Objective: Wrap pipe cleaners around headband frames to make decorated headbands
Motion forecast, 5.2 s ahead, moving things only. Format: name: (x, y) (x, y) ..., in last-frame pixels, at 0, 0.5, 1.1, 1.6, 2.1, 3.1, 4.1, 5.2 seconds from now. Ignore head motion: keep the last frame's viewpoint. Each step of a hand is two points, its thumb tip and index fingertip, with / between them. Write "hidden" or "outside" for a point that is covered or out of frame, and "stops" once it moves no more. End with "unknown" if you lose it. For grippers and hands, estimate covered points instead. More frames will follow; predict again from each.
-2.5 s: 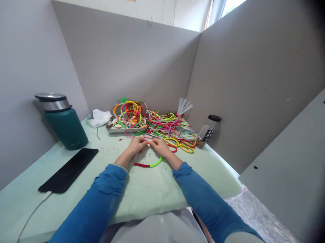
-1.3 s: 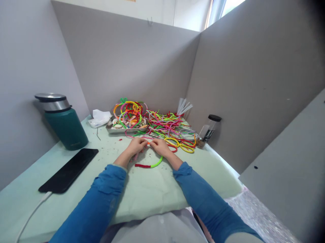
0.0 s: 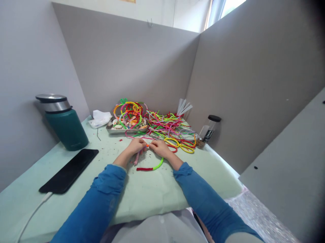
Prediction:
multicolored pipe cleaner headband: (148, 145) (148, 144) (148, 144) (148, 140) (146, 134) (156, 124) stops
left hand: (147, 146)/(146, 148) (148, 144)/(146, 149) (147, 143)/(144, 148) (147, 138)/(145, 144) unknown
right hand: (150, 145)/(152, 150) (150, 144)/(151, 148) (150, 143)/(151, 148) (152, 141)/(151, 145) (152, 139)/(153, 141) (164, 133)/(161, 134) stops

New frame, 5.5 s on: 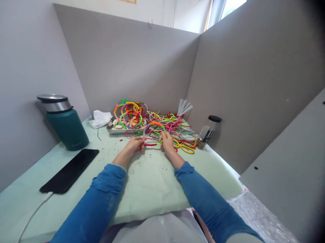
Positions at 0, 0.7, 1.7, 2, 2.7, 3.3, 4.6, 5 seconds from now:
multicolored pipe cleaner headband: (155, 124) (151, 120) (150, 121) (149, 119) (146, 123) (147, 121) stops
left hand: (147, 141)/(145, 141) (145, 135)/(146, 137) (151, 145)/(150, 147) (151, 143)/(150, 146) (144, 137)/(144, 139) (143, 134)/(144, 136) (151, 146)/(151, 147) (152, 145)/(151, 146)
right hand: (163, 132)/(160, 135) (154, 138)/(153, 136) (150, 141)/(151, 144) (151, 139)/(152, 143) stops

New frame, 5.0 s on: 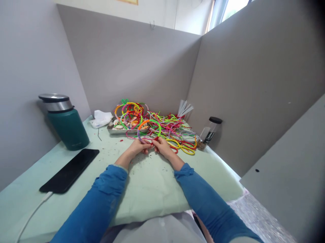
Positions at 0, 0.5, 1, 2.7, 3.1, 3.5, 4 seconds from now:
multicolored pipe cleaner headband: (150, 121) (149, 121) (149, 121) (161, 142) (157, 144) (156, 142) (153, 142)
left hand: (153, 146)/(152, 147) (154, 145)/(153, 147) (154, 145)/(152, 147) (154, 141)/(151, 148) (149, 137)/(147, 145) stops

